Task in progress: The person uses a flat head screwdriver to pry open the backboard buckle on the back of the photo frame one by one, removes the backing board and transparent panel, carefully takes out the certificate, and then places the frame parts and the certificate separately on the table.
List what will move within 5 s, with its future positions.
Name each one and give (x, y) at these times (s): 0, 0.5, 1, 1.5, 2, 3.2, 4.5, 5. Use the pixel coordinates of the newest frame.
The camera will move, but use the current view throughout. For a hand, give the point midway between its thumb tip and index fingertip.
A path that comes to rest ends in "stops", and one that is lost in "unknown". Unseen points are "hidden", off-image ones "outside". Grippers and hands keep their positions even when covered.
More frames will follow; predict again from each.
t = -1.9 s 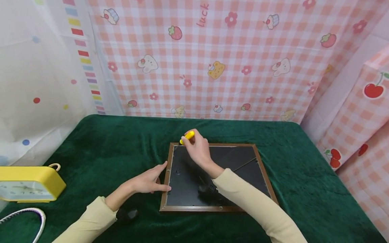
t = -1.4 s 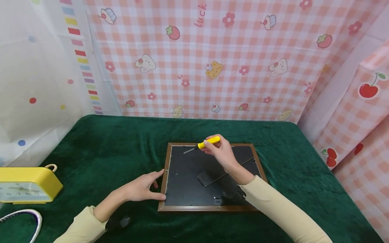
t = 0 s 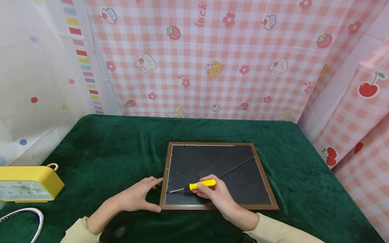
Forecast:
yellow-handled screwdriver: (194, 186) (193, 187) (191, 187) (184, 182) (173, 175) (176, 175) (215, 151) (273, 168)
left hand: (164, 189) (165, 184) (165, 185) (165, 185) (165, 184) (164, 185) (165, 180) (168, 149)
right hand: (197, 179) (195, 180) (190, 182) (180, 181) (166, 177) (171, 175) (213, 144) (261, 157)

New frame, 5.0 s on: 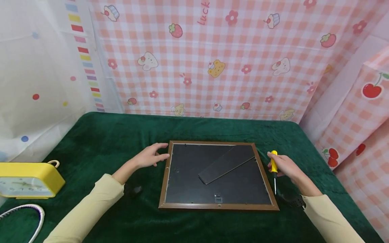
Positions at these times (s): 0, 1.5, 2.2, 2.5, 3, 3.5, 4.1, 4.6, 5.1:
yellow-handled screwdriver: (274, 168) (277, 191) (273, 186) (273, 176) (269, 159) (256, 143) (255, 139) (245, 152) (220, 178)
wooden photo frame with black backing: (215, 173) (213, 171) (207, 166) (208, 169) (215, 176) (220, 177) stops
left hand: (169, 148) (175, 140) (166, 141) (161, 150) (169, 172) (178, 199) (182, 174) (187, 152) (188, 152)
right hand: (262, 157) (266, 178) (263, 171) (265, 165) (263, 147) (247, 135) (247, 131) (242, 144) (222, 170)

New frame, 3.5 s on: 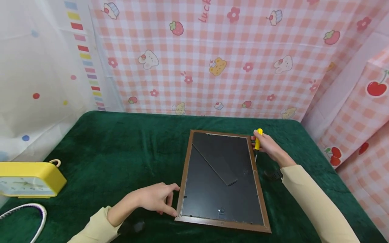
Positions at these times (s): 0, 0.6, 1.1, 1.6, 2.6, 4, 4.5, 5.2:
yellow-handled screwdriver: (258, 142) (257, 138) (247, 151) (222, 178) (218, 193) (215, 195) (211, 194) (202, 191)
left hand: (179, 198) (183, 174) (188, 151) (190, 151) (188, 169) stops
right hand: (249, 134) (249, 130) (244, 143) (224, 169) (222, 184) (217, 186) (211, 189) (197, 190)

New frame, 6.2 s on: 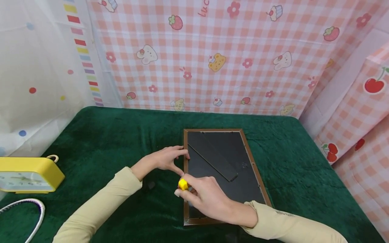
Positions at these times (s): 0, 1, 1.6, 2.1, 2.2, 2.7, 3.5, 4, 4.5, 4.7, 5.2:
yellow-handled screwdriver: (183, 184) (221, 164) (261, 161) (261, 164) (261, 163) (259, 162) (270, 184) (268, 189) (273, 168) (271, 161) (266, 149)
wooden photo frame with black backing: (221, 172) (221, 172) (221, 172) (221, 173) (221, 173) (219, 175) (206, 170) (205, 169) (207, 172) (207, 174) (213, 178)
left hand: (187, 165) (186, 165) (185, 140) (187, 131) (186, 132) (185, 135) (169, 134) (168, 135) (158, 151) (157, 160) (157, 188)
right hand: (179, 188) (217, 160) (256, 151) (254, 153) (254, 154) (253, 153) (259, 170) (258, 174) (266, 159) (264, 151) (258, 142)

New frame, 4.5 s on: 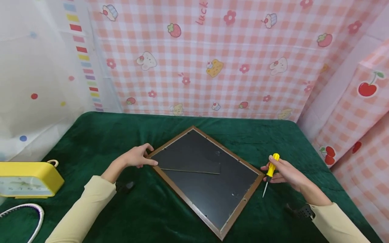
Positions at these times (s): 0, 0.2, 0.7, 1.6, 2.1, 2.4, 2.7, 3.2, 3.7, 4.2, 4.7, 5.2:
yellow-handled screwdriver: (271, 171) (268, 163) (264, 152) (258, 138) (223, 148) (209, 152) (203, 154) (193, 152) (191, 153) (190, 152) (186, 149) (186, 149)
wooden photo frame with black backing: (205, 175) (206, 177) (211, 181) stops
left hand: (157, 155) (156, 163) (156, 191) (161, 152) (169, 144) (169, 145) (169, 145) (169, 146) (169, 145) (169, 145) (169, 145) (165, 153)
right hand: (264, 161) (262, 154) (256, 145) (254, 130) (225, 140) (211, 146) (205, 148) (195, 148) (193, 148) (192, 148) (187, 144) (187, 144)

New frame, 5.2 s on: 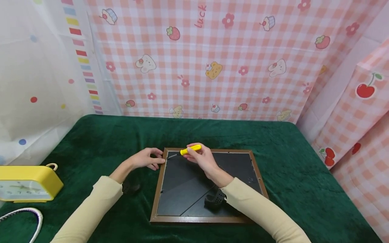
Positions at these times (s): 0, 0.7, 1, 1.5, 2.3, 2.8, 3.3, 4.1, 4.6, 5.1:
yellow-handled screwdriver: (185, 151) (183, 149) (182, 149) (171, 142) (169, 141) (173, 145) (184, 136) (186, 180) stops
left hand: (165, 155) (162, 174) (162, 175) (163, 175) (162, 175) (163, 175) (163, 171) (172, 151) stops
right hand: (187, 146) (184, 145) (181, 144) (168, 140) (166, 139) (171, 144) (181, 134) (189, 172) stops

